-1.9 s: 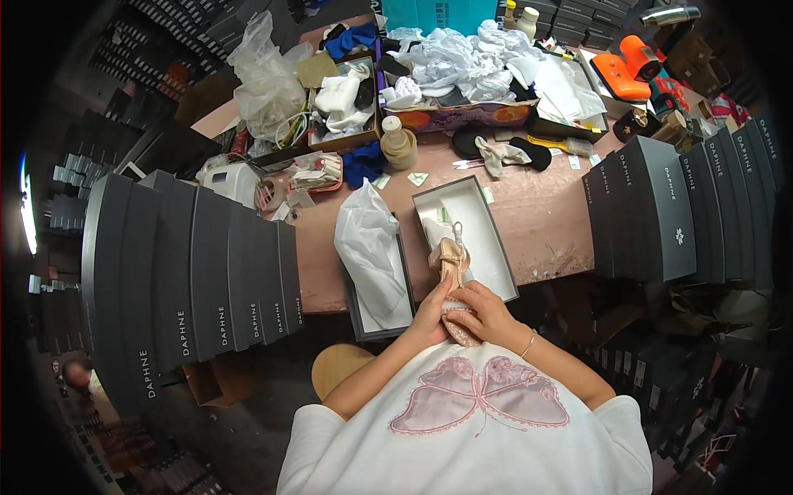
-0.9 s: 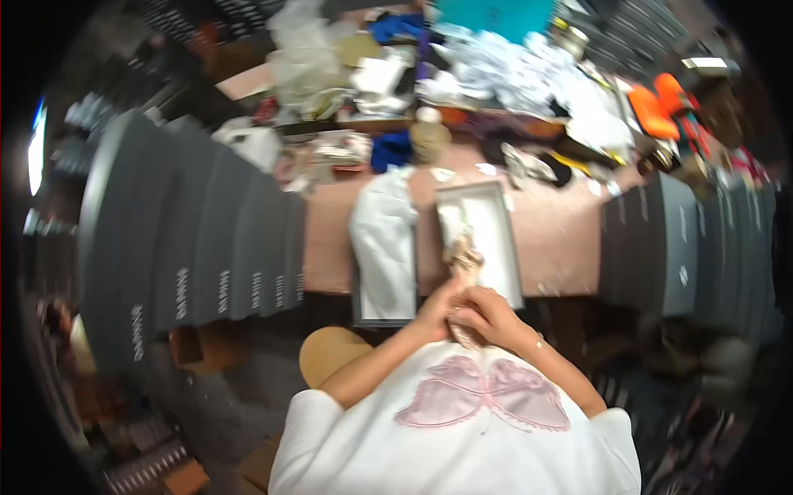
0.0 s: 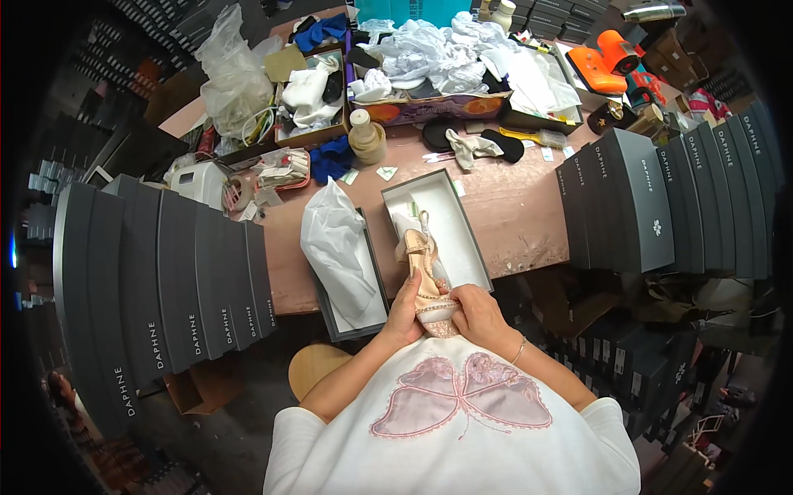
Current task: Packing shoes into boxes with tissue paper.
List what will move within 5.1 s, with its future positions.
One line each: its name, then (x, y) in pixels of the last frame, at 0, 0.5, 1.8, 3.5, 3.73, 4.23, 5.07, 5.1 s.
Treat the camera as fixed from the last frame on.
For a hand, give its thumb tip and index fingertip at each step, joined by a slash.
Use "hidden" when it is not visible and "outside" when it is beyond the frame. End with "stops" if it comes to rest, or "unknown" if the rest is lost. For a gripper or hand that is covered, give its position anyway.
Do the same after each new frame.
rose-gold block-heel sandal: (428, 287) (435, 292) (442, 285) (348, 257) (351, 249) stops
white tissue shoe bag: (408, 225) (408, 225) (408, 225) (406, 242) (415, 239) (417, 247) (389, 291) (390, 292)
left hand: (410, 269)/(436, 276) (420, 274)/(439, 278) (427, 271)/(446, 278) (362, 273)/(355, 255) (410, 289)/(382, 255) (416, 294)/(409, 257) (360, 266)/(365, 245) (363, 267)/(368, 247)
right hand: (457, 309)/(455, 295) (460, 314)/(454, 304) (468, 318)/(461, 306) (426, 272)/(430, 253) (423, 253)/(428, 252) (428, 247)/(426, 230) (469, 245)/(460, 230) (467, 247)/(459, 235)

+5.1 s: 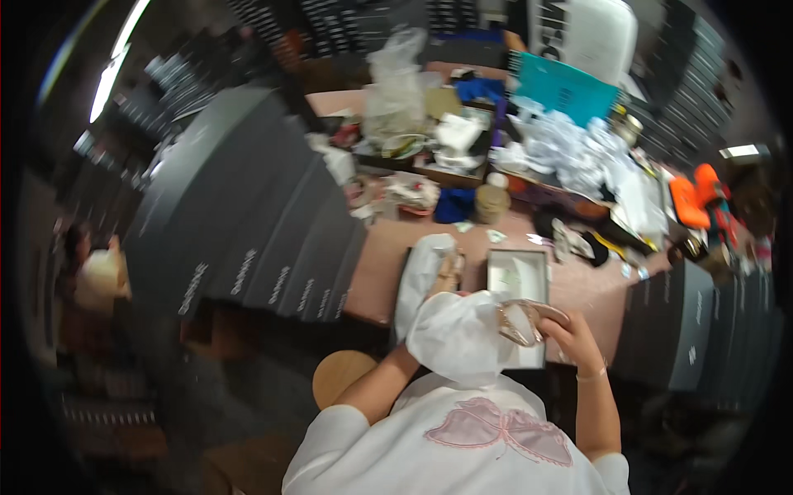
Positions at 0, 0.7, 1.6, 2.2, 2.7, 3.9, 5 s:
rose-gold block-heel sandal: (525, 321) (565, 312) (597, 329) (595, 303) (503, 316) (514, 335) (495, 354)
white tissue shoe bag: (458, 337) (491, 317) (568, 281) (521, 282) (537, 279) stops
left hand: (452, 305)/(462, 291) (441, 290)/(447, 288) (507, 276)/(512, 250) (510, 309)/(522, 289) (498, 291)/(518, 291) (516, 329)/(523, 353) (494, 329)/(514, 334)
right hand: (546, 320)/(543, 309) (582, 310)/(575, 308) (614, 341)/(606, 327) (605, 346)/(596, 339) (513, 356)/(529, 324) (486, 381)/(490, 367) (509, 378)/(508, 366)

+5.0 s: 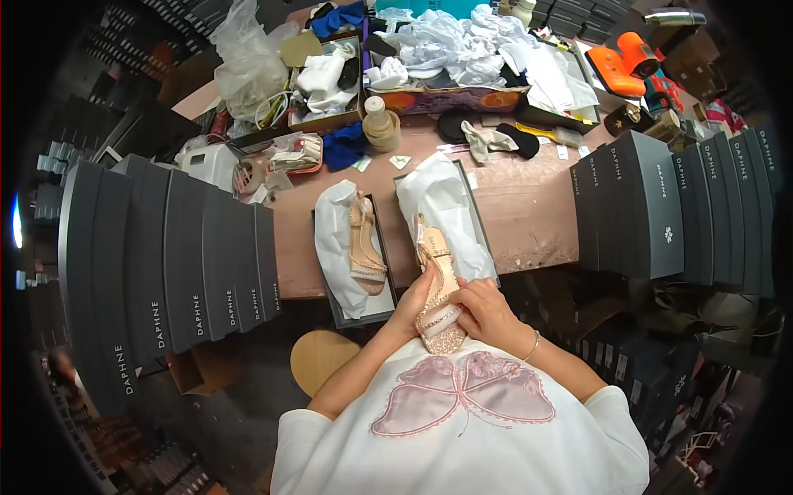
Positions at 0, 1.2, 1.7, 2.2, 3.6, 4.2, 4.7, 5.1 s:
rose-gold block-heel sandal: (437, 291) (432, 251) (427, 264) (407, 246) (501, 247) (586, 313) (520, 361) (560, 456)
white tissue shoe bag: (444, 210) (444, 210) (444, 210) (444, 210) (444, 210) (567, 211) (481, 327) (542, 404)
left hand: (427, 264)/(454, 260) (442, 252)/(425, 218) (419, 262)/(423, 239) (401, 269)/(417, 251) (407, 221)/(385, 189) (514, 208)/(503, 212) (439, 299)/(442, 293) (511, 368)/(527, 354)
right hand: (461, 313)/(454, 302) (452, 240)/(445, 222) (449, 244)/(434, 236) (456, 275)/(443, 229) (502, 287)/(500, 245) (592, 348)/(580, 288) (513, 382)/(519, 351) (565, 477)/(561, 446)

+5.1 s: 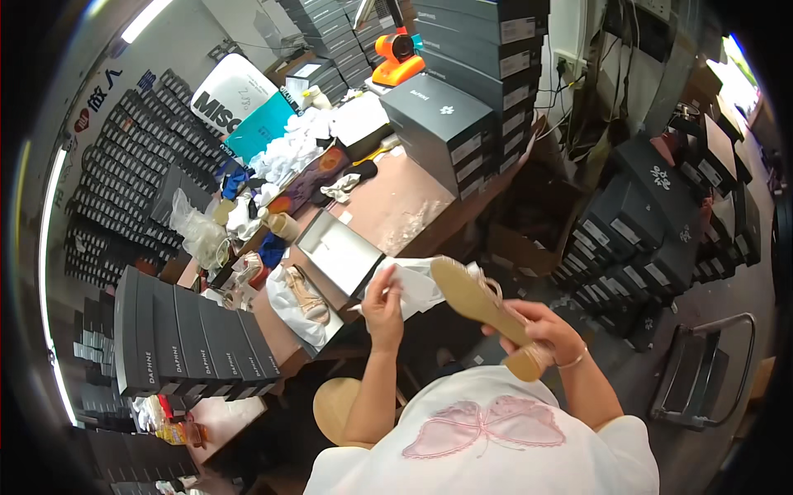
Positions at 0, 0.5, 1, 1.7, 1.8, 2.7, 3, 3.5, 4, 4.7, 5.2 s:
rose-gold block-heel sandal: (489, 316) (529, 354) (540, 354) (471, 319) hidden hidden hidden hidden hidden hidden hidden
white tissue shoe bag: (415, 285) (510, 329) (527, 331) (429, 285) (415, 259) (333, 223) (280, 255) (369, 203) (346, 268) stops
gray shoebox base with white interior: (339, 252) (339, 252) (339, 252) (339, 252) (339, 252) (339, 252) (339, 252) (356, 268) (338, 254) stops
left hand: (393, 287)/(388, 266) (456, 343)/(455, 326) (488, 335)/(491, 322) (451, 336)/(453, 313) (429, 320)/(432, 297) (309, 256)/(331, 256) (286, 263)/(287, 267) (369, 266)/(371, 280) (292, 288)/(296, 285) (373, 281)/(374, 278) (327, 287)/(322, 278)
right hand: (528, 334)/(490, 309) (530, 354)/(518, 339) (548, 344)/(526, 345) (466, 291)/(449, 293) (431, 293)/(423, 279) (337, 226)/(330, 225) (354, 234)/(346, 261) (383, 205)/(391, 202) (363, 283)/(357, 267) (359, 259)/(353, 255) (360, 272)/(349, 259)

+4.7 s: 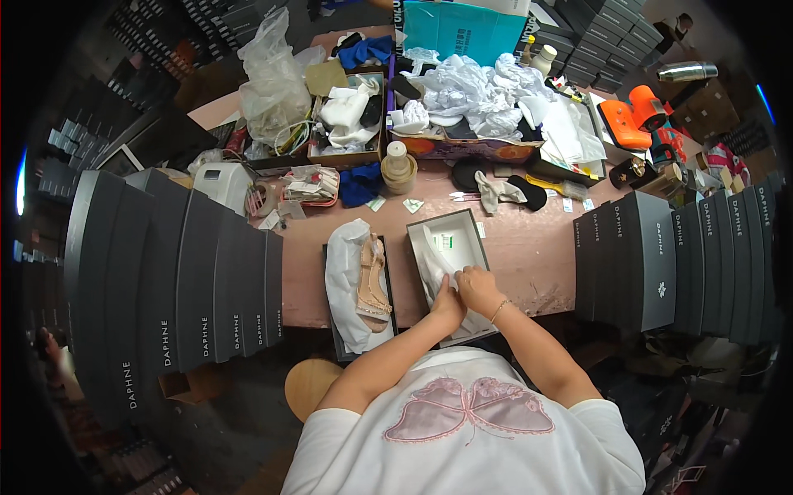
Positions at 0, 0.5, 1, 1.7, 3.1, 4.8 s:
rose-gold block-heel sandal: (372, 285) (372, 285) (376, 300) (450, 302) (453, 271) hidden
white tissue shoe bag: (344, 282) (344, 282) (344, 282) (351, 268) (466, 270) (464, 273)
white tissue shoe bag: (442, 275) (443, 287) (436, 254) stops
left hand: (453, 312)/(454, 304) (418, 303)/(421, 289) (374, 277)/(373, 272) (345, 222)/(347, 213) (463, 339)/(483, 323) (394, 312)/(380, 306)
right hand: (462, 285)/(459, 274) (455, 302)/(455, 280) (433, 308)/(415, 273) (468, 331)/(448, 298) (451, 243)/(435, 231) (466, 293)/(464, 269)

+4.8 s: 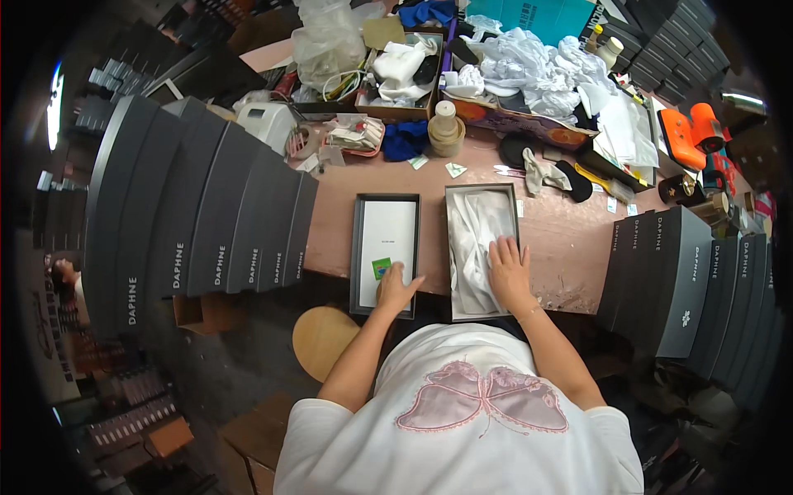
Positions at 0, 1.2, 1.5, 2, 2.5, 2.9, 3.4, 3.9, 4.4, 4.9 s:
gray shoebox base with white interior: (484, 251) (464, 260) (612, 268) hidden hidden hidden hidden hidden hidden hidden
gray DAPHNE shoebox lid: (385, 255) (471, 246) (618, 247) (720, 272) stops
gray DAPHNE shoebox lid: (107, 204) (107, 204) (107, 204) (107, 204) (109, 195) (375, 264) (496, 256) (397, 244) (387, 239) (387, 239)
gray shoebox base with white interior: (141, 220) (141, 220) (141, 220) (141, 220) (140, 233) (387, 312) (495, 273) (495, 249) stops
left hand: (415, 275)/(402, 266) (440, 253)/(441, 254) (558, 305)/(567, 279) (475, 338)/(473, 308) (320, 352)/(315, 324) (323, 318)/(351, 288) (463, 250)/(469, 256) (357, 236)/(370, 230) (500, 251)/(502, 235) (483, 251)/(483, 235)
right hand: (490, 268)/(492, 244) (492, 256)/(499, 244) (654, 304)/(666, 262) (540, 352)/(524, 369) (154, 295)/(104, 338) (443, 377)/(443, 336) (520, 282)/(519, 281) (452, 287)/(448, 263) (509, 269)/(511, 251) (526, 217)/(529, 184)

